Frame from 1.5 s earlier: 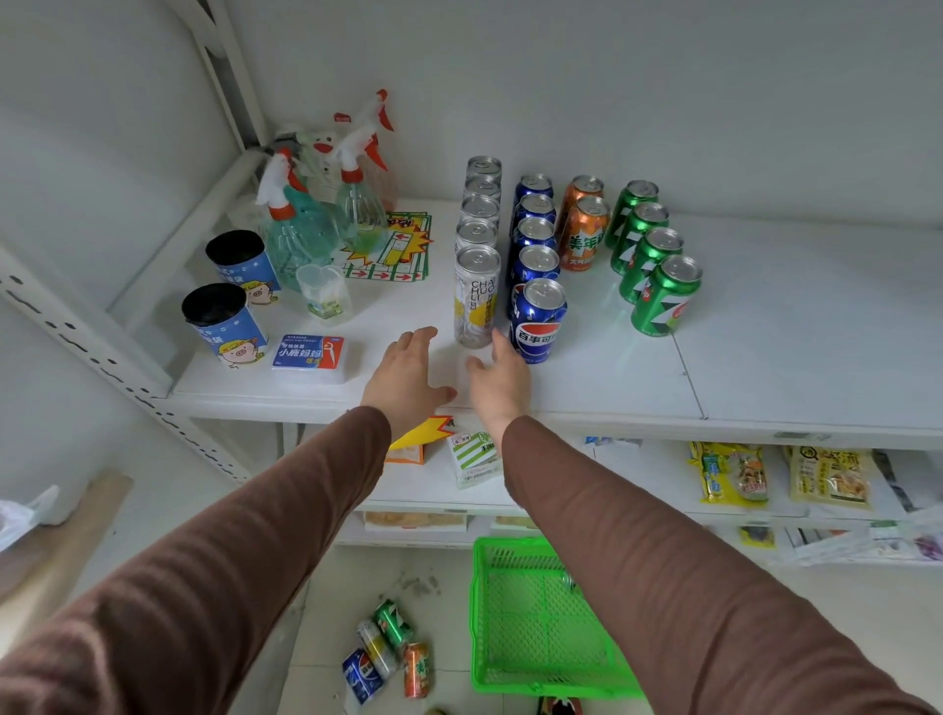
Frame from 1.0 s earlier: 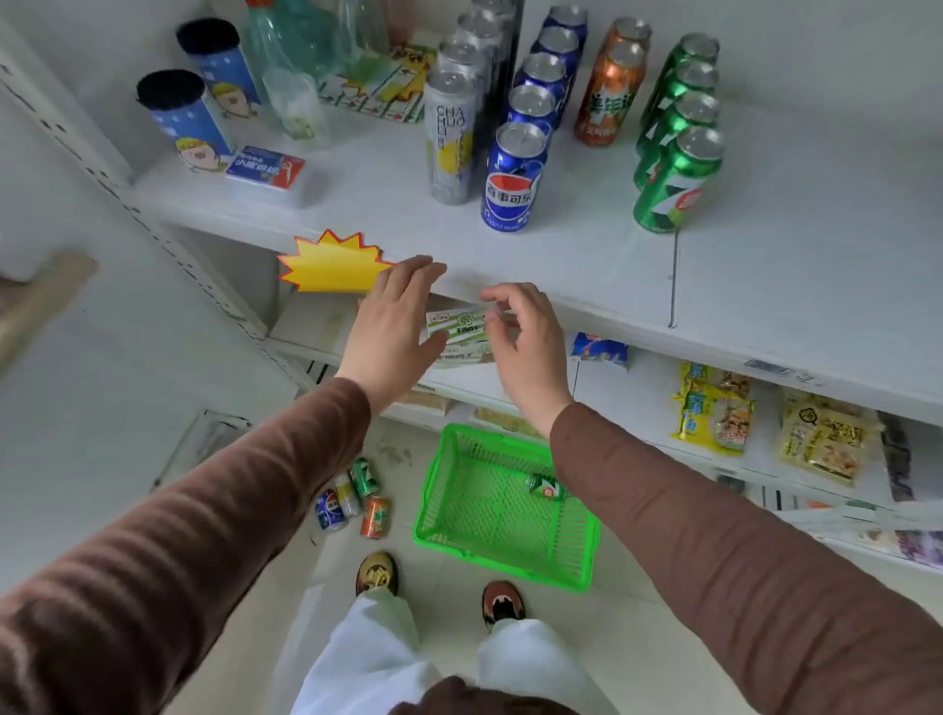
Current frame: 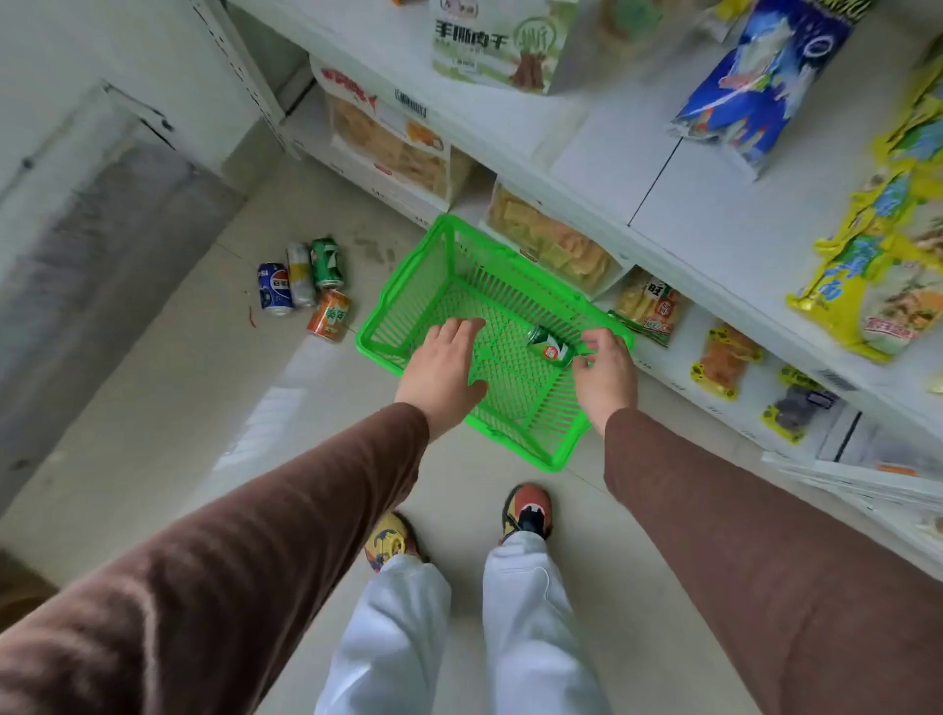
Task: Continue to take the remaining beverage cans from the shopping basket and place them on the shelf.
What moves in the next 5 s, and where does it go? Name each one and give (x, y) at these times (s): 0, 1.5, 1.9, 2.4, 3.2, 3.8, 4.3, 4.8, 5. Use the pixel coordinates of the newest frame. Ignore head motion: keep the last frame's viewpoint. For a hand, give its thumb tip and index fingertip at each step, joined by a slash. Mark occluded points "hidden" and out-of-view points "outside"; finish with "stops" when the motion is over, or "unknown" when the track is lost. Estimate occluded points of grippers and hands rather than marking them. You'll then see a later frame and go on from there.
green 7up can: (550, 345) (523, 344) (589, 89) hidden hidden outside outside stops
left hand: (481, 385)/(476, 321) (489, 370)/(483, 318) (506, 217)/(469, 27) unknown
right hand: (582, 358)/(585, 339) (516, 360)/(545, 331) (529, 114)/(674, 23) unknown

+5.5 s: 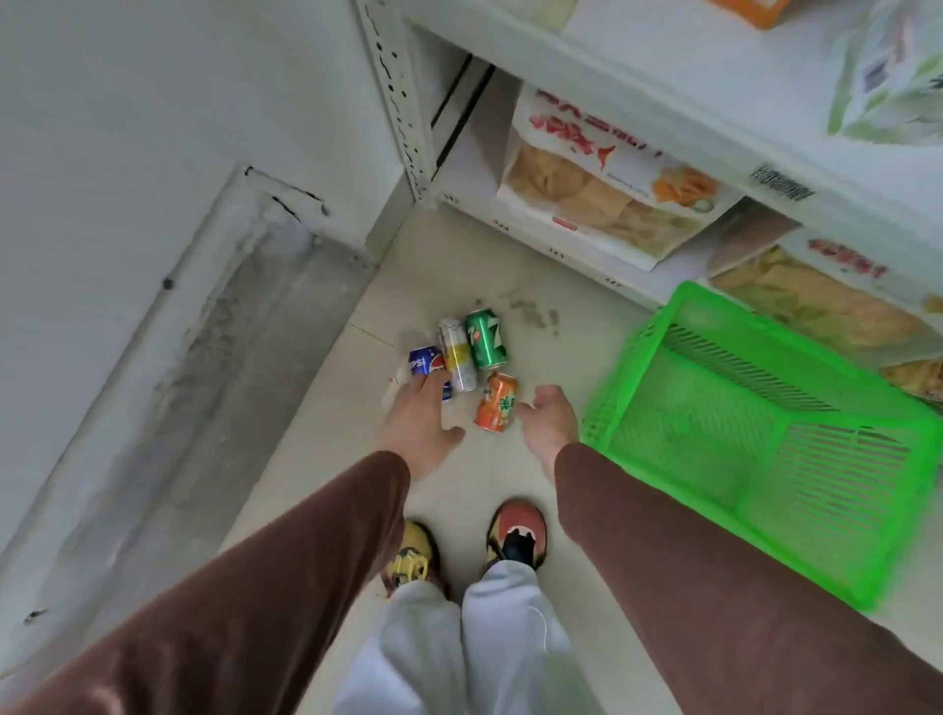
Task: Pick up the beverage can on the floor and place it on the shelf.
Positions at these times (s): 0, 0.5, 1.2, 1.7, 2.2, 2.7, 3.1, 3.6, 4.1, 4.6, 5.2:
orange Mirinda can: (497, 402) (496, 400) (610, 342) hidden hidden hidden hidden hidden hidden hidden hidden
left hand: (461, 427)/(448, 370) (462, 421)/(454, 381) (531, 408)/(523, 325) unknown
right hand: (517, 403)/(533, 396) (477, 402)/(508, 408) (567, 357)/(608, 347) unknown

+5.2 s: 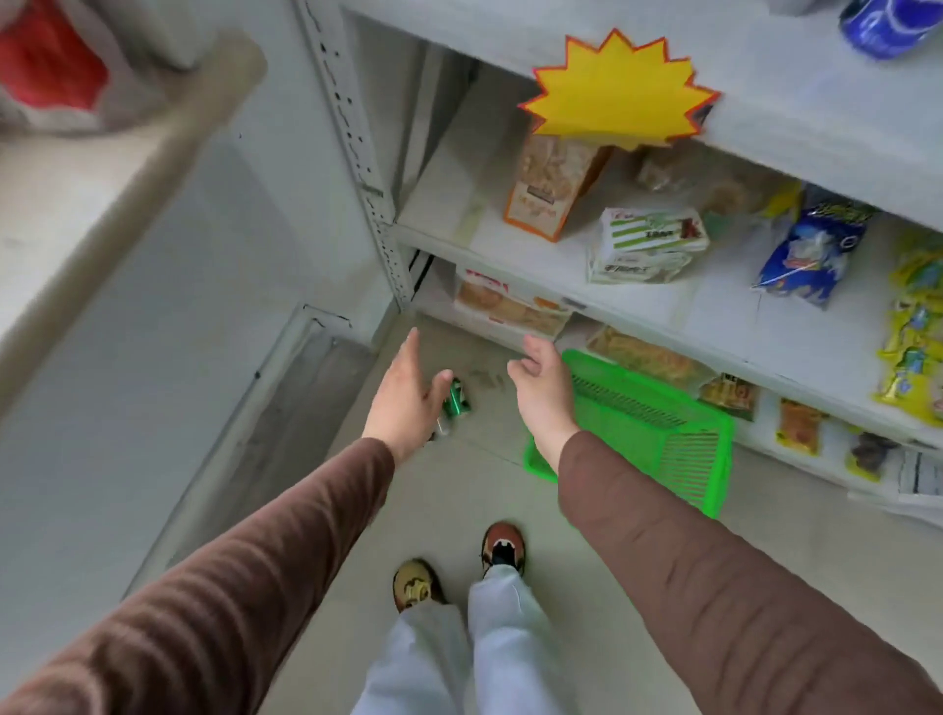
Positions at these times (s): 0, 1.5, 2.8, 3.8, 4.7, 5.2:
slim silver and yellow can: (441, 425) (441, 406) outside outside outside outside
left hand: (446, 369)/(410, 328) (422, 443)/(407, 427) (724, 86)/outside (715, 56)/outside (504, 254)/(508, 177) (402, 460)/(390, 417)
right hand: (512, 364)/(521, 341) (441, 429)/(446, 434) (754, 69)/(804, 34) (747, 39)/(810, 14) (626, 221)/(634, 186) (488, 445)/(486, 432)

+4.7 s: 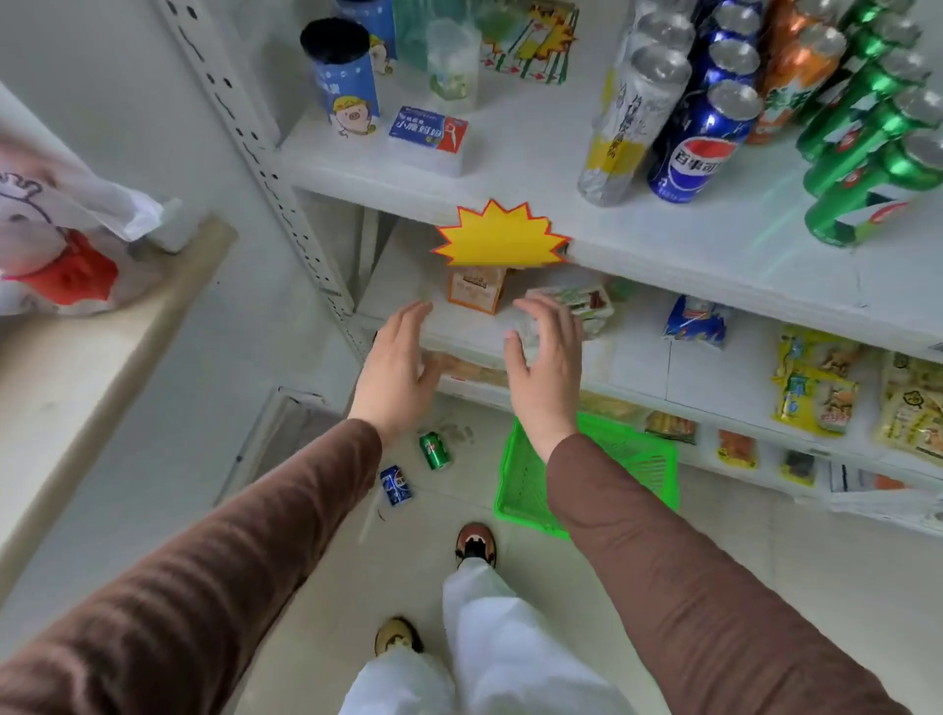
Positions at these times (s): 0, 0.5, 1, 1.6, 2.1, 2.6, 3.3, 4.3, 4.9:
green 7up can: (435, 450) (435, 450) (435, 450) (431, 457) (479, 433) (718, 366) (896, 258) (868, 247) (876, 243)
left hand: (431, 363)/(428, 306) (376, 529)/(362, 489) (403, 501)/(396, 477) (400, 506)/(398, 480) (439, 480)/(432, 443) (612, 400)/(616, 331) (815, 293)/(820, 232) (788, 289)/(792, 234) (513, 413)/(508, 359)
right hand: (518, 333)/(519, 308) (453, 503)/(450, 492) (435, 468)/(440, 460) (421, 473)/(439, 465) (453, 458)/(481, 441) (756, 381)/(698, 357) (859, 264)/(915, 257) (829, 288)/(891, 263) (626, 400)/(668, 377)

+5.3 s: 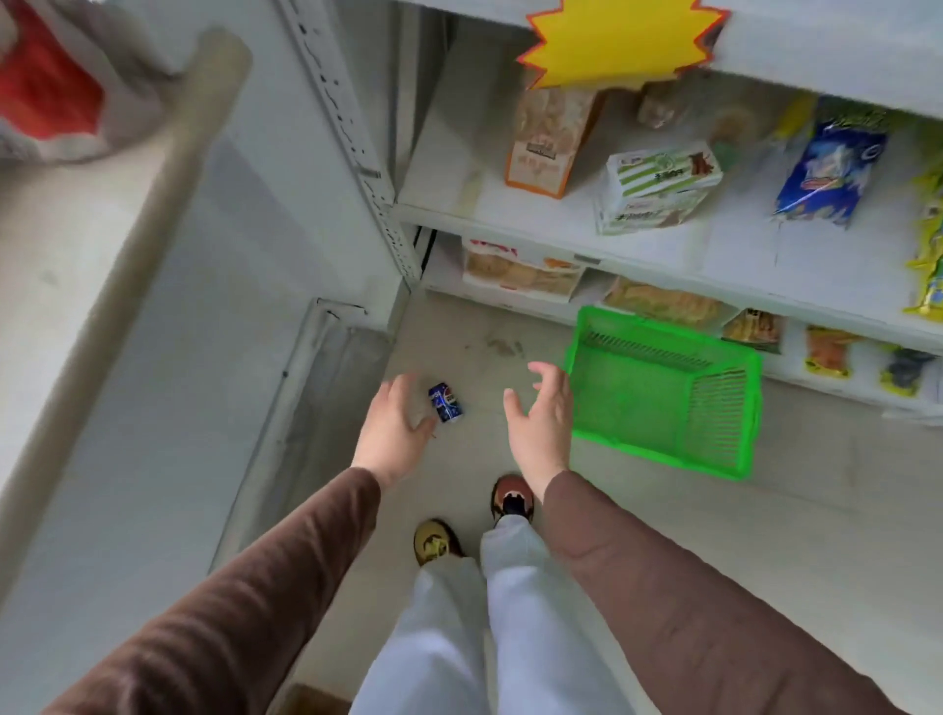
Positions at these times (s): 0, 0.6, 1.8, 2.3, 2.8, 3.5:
blue Pepsi can: (443, 402) (443, 402) (582, 303) outside outside outside
left hand: (429, 419)/(418, 373) (423, 421)/(416, 399) (534, 336)/(526, 287) outside outside (881, 60)/outside
right hand: (510, 395)/(529, 371) (458, 394)/(465, 391) (557, 317)/(590, 306) outside outside outside

